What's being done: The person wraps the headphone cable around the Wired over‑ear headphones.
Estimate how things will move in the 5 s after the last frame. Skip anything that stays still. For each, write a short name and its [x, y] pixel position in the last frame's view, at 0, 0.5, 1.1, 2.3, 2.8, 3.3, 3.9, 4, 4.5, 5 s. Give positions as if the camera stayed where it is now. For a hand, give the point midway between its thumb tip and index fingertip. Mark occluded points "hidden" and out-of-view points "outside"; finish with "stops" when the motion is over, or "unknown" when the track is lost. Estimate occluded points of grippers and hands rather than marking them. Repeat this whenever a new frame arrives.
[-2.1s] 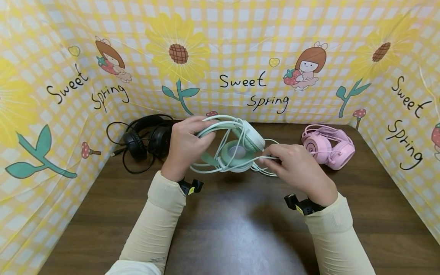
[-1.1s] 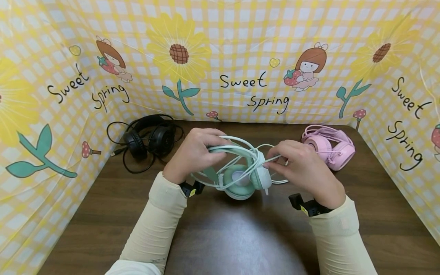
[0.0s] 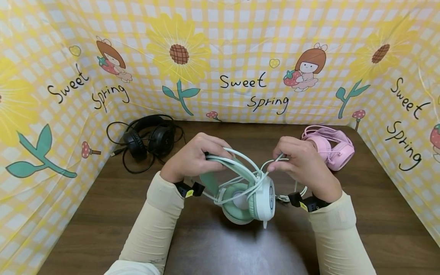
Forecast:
mint green wired headphones: [241, 186] [243, 192] [245, 198] [245, 157] [244, 145] [238, 124] [228, 108] [226, 107] [219, 105] [214, 108]
left hand: [223, 163] [216, 162] [204, 156] [189, 123] [183, 120] [177, 112] [168, 108] stops
right hand: [265, 165] [265, 165] [260, 157] unknown

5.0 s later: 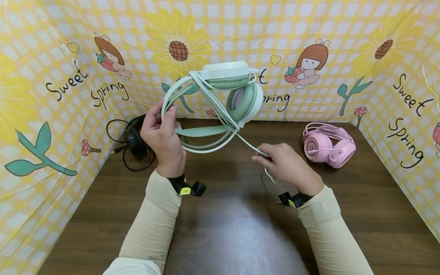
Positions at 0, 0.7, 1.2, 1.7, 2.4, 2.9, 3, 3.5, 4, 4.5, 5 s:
mint green wired headphones: [214, 105] [217, 112] [219, 118] [228, 136] [233, 148] [234, 162] [235, 164] [241, 179] [243, 177] [247, 193] [252, 201]
left hand: [165, 104] [180, 107] [191, 109] [207, 118] [216, 129] [227, 145] [230, 149] [233, 162] [231, 162] [229, 173] [221, 173]
right hand: [249, 160] [251, 158] [254, 159] [260, 163] [265, 161] [275, 163] [277, 162] [278, 163] [282, 161] [284, 166] [282, 167]

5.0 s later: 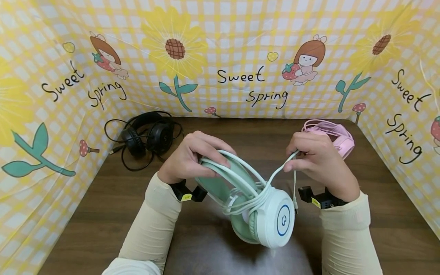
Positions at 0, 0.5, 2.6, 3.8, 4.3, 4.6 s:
mint green wired headphones: [249, 199] [253, 197] [241, 118] [221, 112] [219, 114] [221, 118]
left hand: [217, 172] [211, 163] [176, 109] [170, 104] [177, 105] [185, 108]
right hand: [279, 164] [265, 159] unknown

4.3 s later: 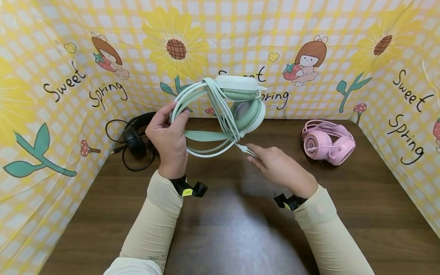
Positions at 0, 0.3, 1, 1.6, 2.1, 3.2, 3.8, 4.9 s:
mint green wired headphones: [220, 115] [222, 118] [223, 121] [223, 124] [230, 135] [236, 156] [238, 162] [240, 173]
left hand: [178, 105] [186, 108] [193, 111] [196, 111] [208, 119] [223, 136] [227, 142] [230, 155]
right hand: [238, 153] [239, 155] [242, 157] [238, 165] [248, 162] [264, 168] [266, 168] [262, 159]

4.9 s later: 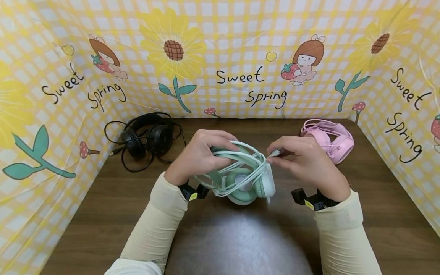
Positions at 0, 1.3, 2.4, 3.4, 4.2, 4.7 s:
mint green wired headphones: [238, 173] [235, 170] [235, 168] [239, 163] [244, 161] [249, 155]
left hand: [228, 155] [216, 147] [217, 146] [213, 133] [195, 137] [176, 140]
right hand: [259, 159] [240, 149] [242, 158] [251, 152] [255, 149] [261, 145]

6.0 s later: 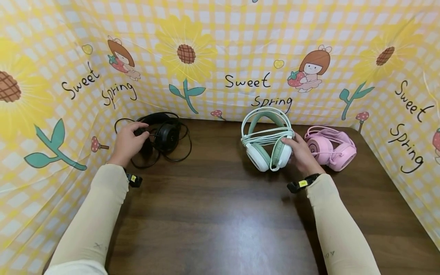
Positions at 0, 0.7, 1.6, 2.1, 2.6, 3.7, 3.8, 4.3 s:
black wired headphones: [157, 134] [157, 134] [155, 136] [156, 136] hidden [165, 127] [168, 125] [178, 118]
left hand: [143, 129] [136, 124] stops
right hand: [276, 134] [275, 135] [276, 137] [279, 135] [280, 137] [284, 140] [286, 140] [289, 137]

